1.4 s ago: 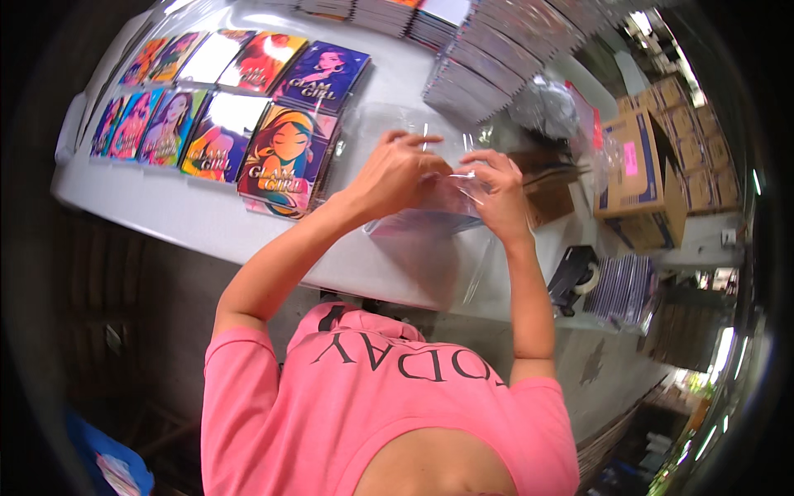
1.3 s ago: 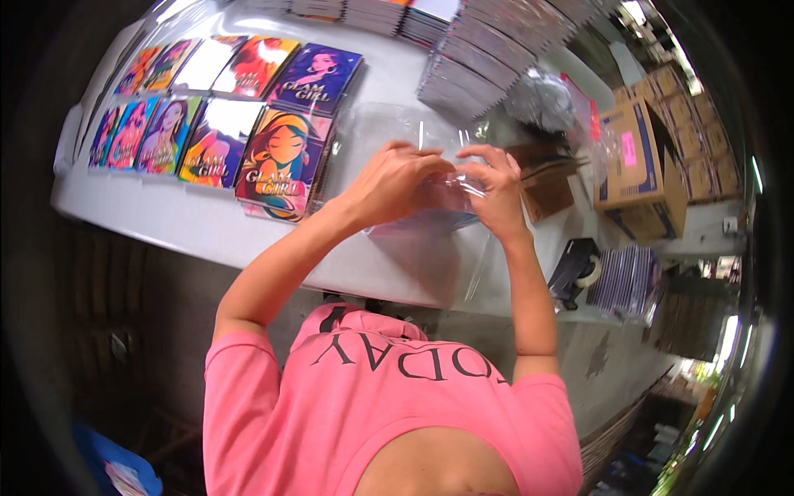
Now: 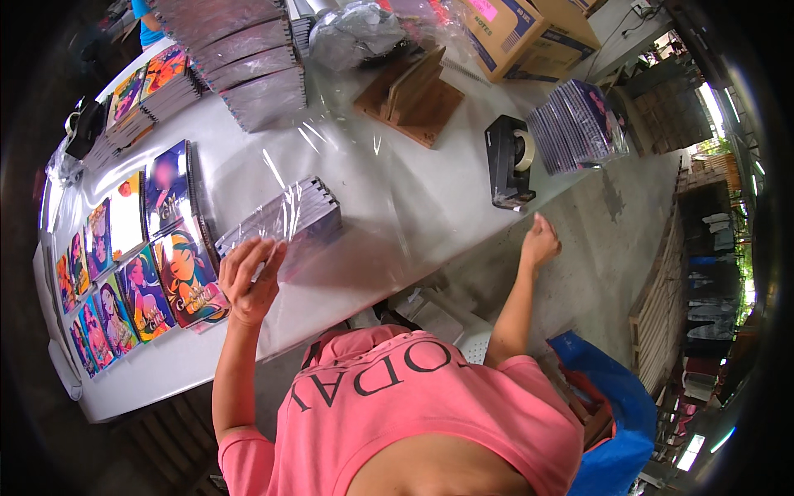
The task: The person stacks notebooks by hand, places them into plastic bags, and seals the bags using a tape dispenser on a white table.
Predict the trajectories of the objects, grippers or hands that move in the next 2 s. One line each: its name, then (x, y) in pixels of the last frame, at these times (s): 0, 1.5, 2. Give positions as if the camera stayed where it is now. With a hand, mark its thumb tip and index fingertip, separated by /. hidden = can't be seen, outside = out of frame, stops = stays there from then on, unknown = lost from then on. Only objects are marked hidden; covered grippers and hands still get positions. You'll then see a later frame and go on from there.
stack of Glam Girl notebooks in a clear plastic bag: (284, 224) (293, 237) (613, 109)
left hand: (275, 252)/(281, 248) (264, 249)/(258, 224) (600, 91)/(605, 95)
right hand: (532, 216)/(535, 214) (366, 184)/(321, 176) (661, 264)/(665, 232)

